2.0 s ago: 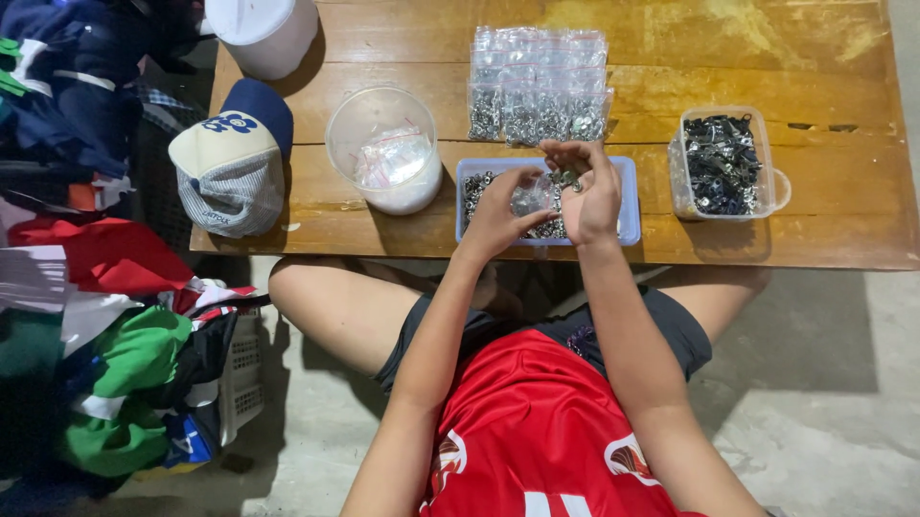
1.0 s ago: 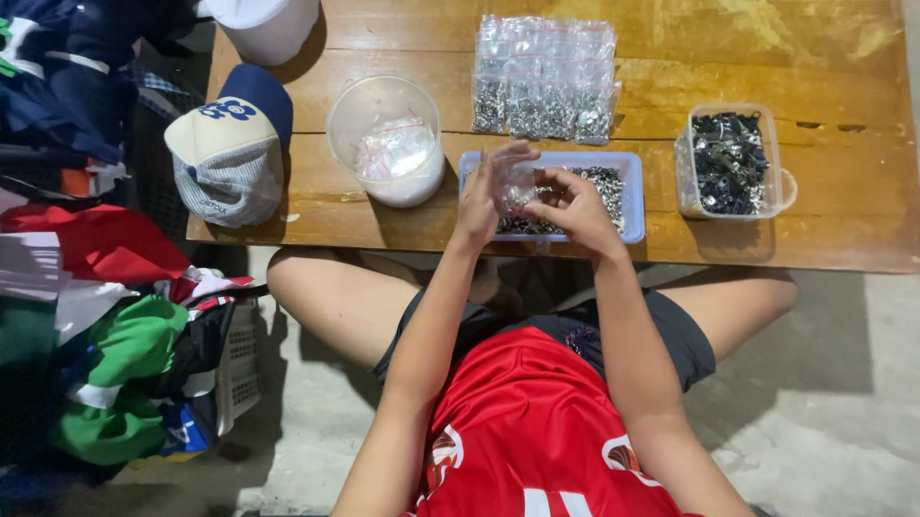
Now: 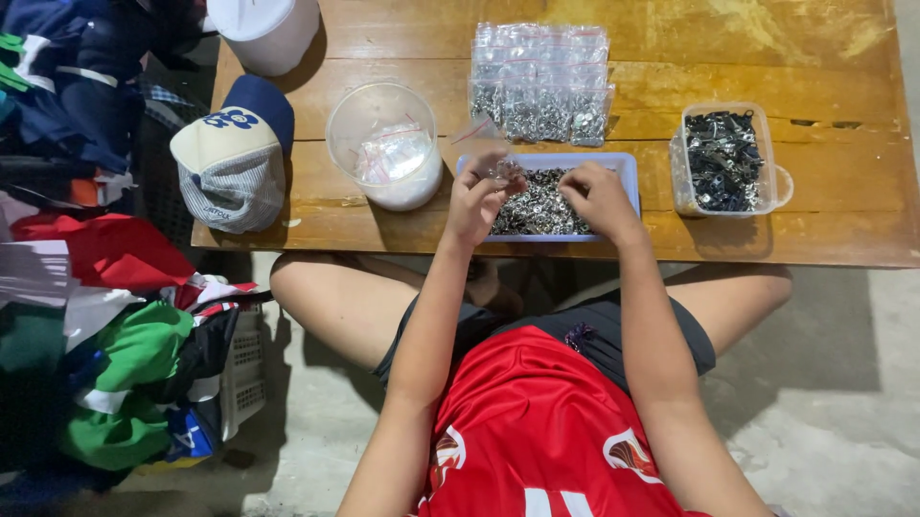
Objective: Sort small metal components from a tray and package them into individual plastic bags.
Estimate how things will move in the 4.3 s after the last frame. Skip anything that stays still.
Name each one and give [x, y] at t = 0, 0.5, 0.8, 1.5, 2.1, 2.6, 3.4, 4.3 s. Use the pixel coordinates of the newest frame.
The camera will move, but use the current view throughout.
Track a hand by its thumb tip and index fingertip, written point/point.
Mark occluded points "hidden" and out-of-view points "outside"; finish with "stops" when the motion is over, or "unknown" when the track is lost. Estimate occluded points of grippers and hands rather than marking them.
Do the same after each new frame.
small clear zip bag: [486, 152] [484, 149] [484, 152] [480, 152] [480, 158] [480, 156] [485, 164] [499, 172]
left hand: [506, 179]/[506, 154] [492, 161]/[499, 152] [489, 162]/[498, 156] [489, 162]/[498, 140] [481, 160]/[497, 137] [483, 163]/[495, 136] [465, 160]/[489, 130] [487, 163]/[517, 150]
right hand: [560, 192]/[559, 187] [593, 168]/[586, 163] [553, 174]/[562, 176] [616, 143]/[607, 144] [572, 173]/[576, 177] [612, 160]/[614, 170] [591, 206]/[584, 201] [574, 192]/[572, 189]

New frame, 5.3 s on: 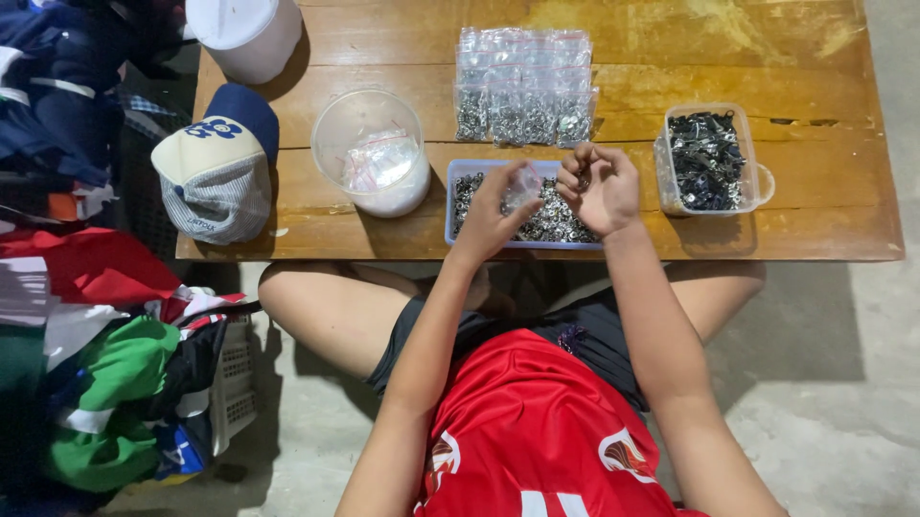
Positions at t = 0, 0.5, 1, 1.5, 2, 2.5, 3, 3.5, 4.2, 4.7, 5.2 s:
small clear zip bag: [520, 187] [530, 196] [522, 190] [538, 193] [527, 172] [475, 158] [453, 152] [452, 155] [452, 159] [456, 158] [463, 154]
handful of small metal components: [584, 178] [562, 179] hidden hidden hidden hidden hidden hidden hidden hidden hidden
left hand: [544, 206]/[528, 160] [551, 212]/[541, 175] [544, 204]/[521, 184] [548, 208]/[525, 186] [534, 196]/[523, 188] [493, 172]/[483, 175] [440, 142]/[473, 118] [436, 148]/[474, 129] [434, 152]/[470, 132] [445, 152]/[476, 134] [458, 152]/[484, 133]
right hand: [600, 148]/[583, 156] [602, 133]/[553, 154] [561, 174]/[553, 153] [534, 205]/[539, 187] [555, 184]/[556, 171] [581, 175]/[576, 171] [556, 193]/[549, 177] [541, 202]/[530, 197] [515, 212]/[504, 190] [556, 194]/[546, 188] [551, 202]/[547, 194]

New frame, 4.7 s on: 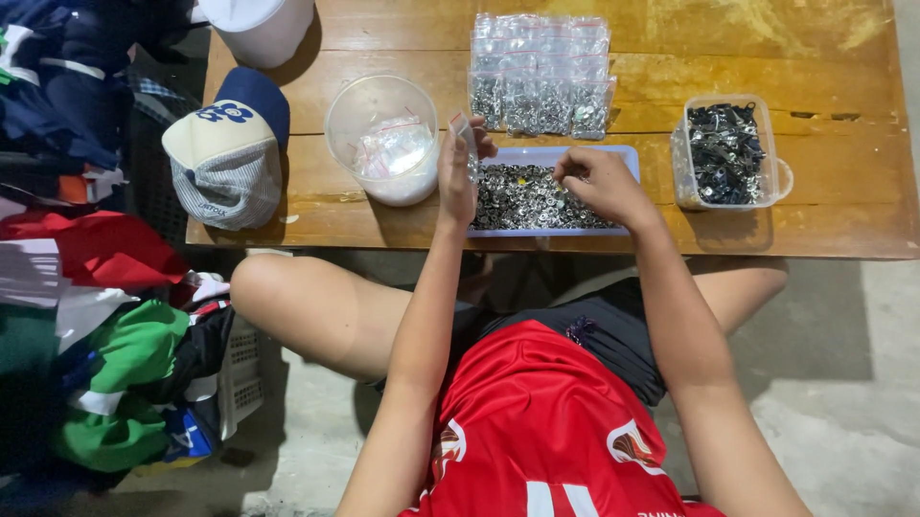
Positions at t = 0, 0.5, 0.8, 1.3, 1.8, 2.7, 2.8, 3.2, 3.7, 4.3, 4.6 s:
left hand: [453, 138]/[485, 121] [467, 138]/[493, 120] stops
right hand: [564, 183]/[555, 178] [559, 192]/[555, 184] [546, 194]/[547, 191] [559, 174]/[564, 160] [565, 171]/[568, 156] [553, 187]/[547, 182] [543, 201]/[540, 195] [542, 204]/[541, 201] [526, 200]/[534, 205] [556, 190]/[543, 191] [547, 178]/[545, 188]

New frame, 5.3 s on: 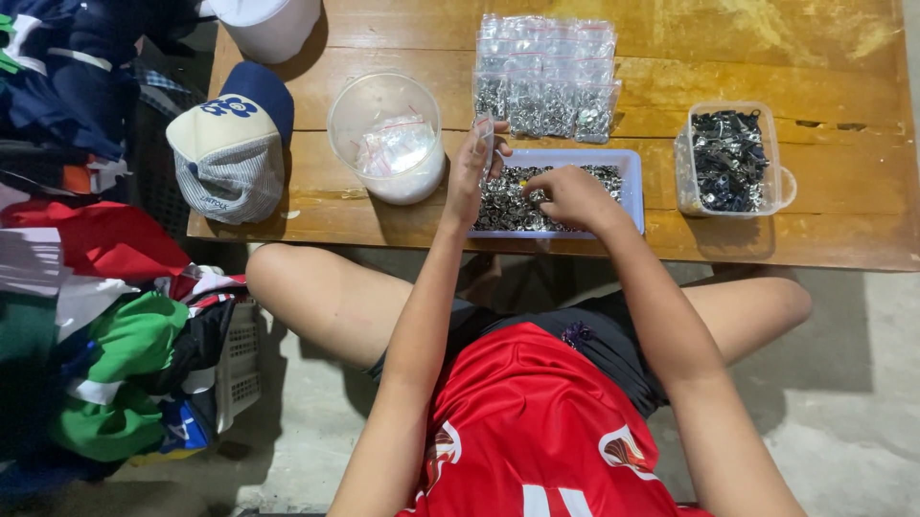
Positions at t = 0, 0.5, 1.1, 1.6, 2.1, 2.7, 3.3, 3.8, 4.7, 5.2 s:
handful of small metal components: hidden hidden hidden hidden hidden [579, 179] [589, 183] [597, 186] [601, 188] [604, 189]
right hand: [543, 204]/[523, 193] [538, 197]/[531, 187] [554, 169]/[554, 172] [540, 189]/[539, 186] [551, 200]/[546, 200] [582, 163]/[569, 167] [559, 213]/[552, 213] [598, 169]/[583, 179] [579, 219]/[573, 214] [608, 169]/[590, 177]

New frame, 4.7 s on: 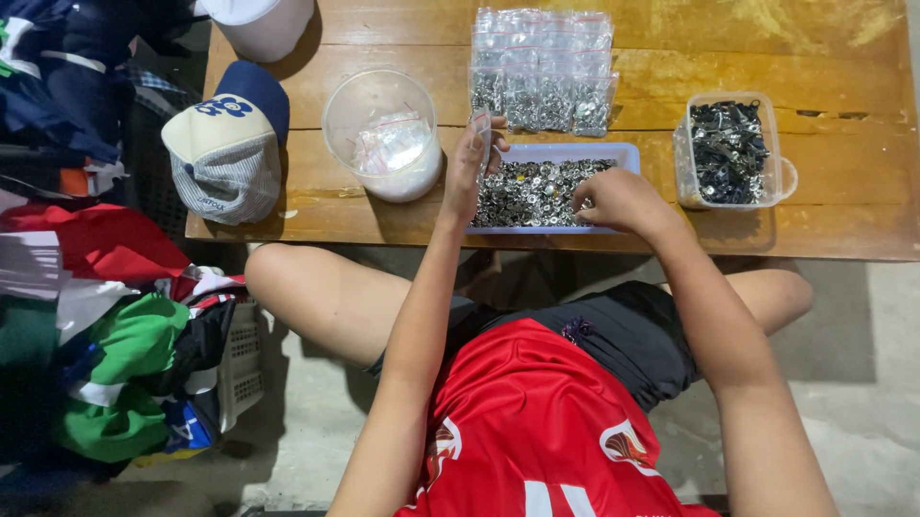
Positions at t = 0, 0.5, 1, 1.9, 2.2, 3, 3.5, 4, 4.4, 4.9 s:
small clear zip bag: [482, 139] [483, 139] [482, 142] [482, 141] [483, 144] [481, 143] [508, 155] [550, 173] stops
handful of small metal components: [601, 182] [604, 183] hidden hidden hidden hidden [587, 171] [593, 161] [589, 160] hidden
left hand: [476, 137]/[502, 119] [477, 136]/[503, 120] [477, 138]/[503, 121] [475, 138]/[503, 119] [476, 139]/[504, 123] [474, 139]/[502, 122] [528, 160]/[527, 133] [567, 191]/[554, 148] [571, 195]/[564, 157] [570, 191]/[560, 154]
right hand: [579, 214]/[573, 209] [608, 163]/[589, 172] [577, 195]/[575, 192] [564, 205]/[555, 196] [556, 183]/[560, 177] [537, 210]/[541, 209] [599, 148]/[591, 156] [630, 106]/[609, 138] [634, 105]/[582, 133] [629, 108]/[572, 109]

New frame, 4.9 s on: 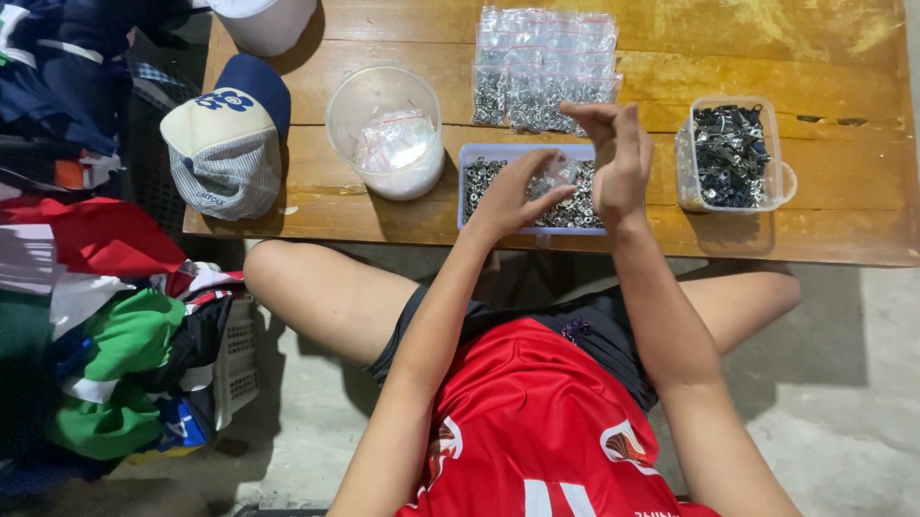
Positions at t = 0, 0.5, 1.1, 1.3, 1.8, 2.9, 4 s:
small clear zip bag: [551, 178] [525, 170] [543, 169] [572, 156] [583, 151] [563, 170] [603, 152]
left hand: [573, 191]/[563, 154] [550, 166]/[523, 162] [549, 185]/[542, 166] [541, 159]/[535, 146] [522, 157]/[519, 148] [558, 161]/[556, 155] [531, 175]/[534, 175]
right hand: [636, 109]/[578, 108] [523, 213]/[524, 163] [538, 192]/[546, 182] [554, 178]/[562, 164] [566, 174]/[570, 163] [561, 194]/[561, 176] [589, 179]/[593, 165]

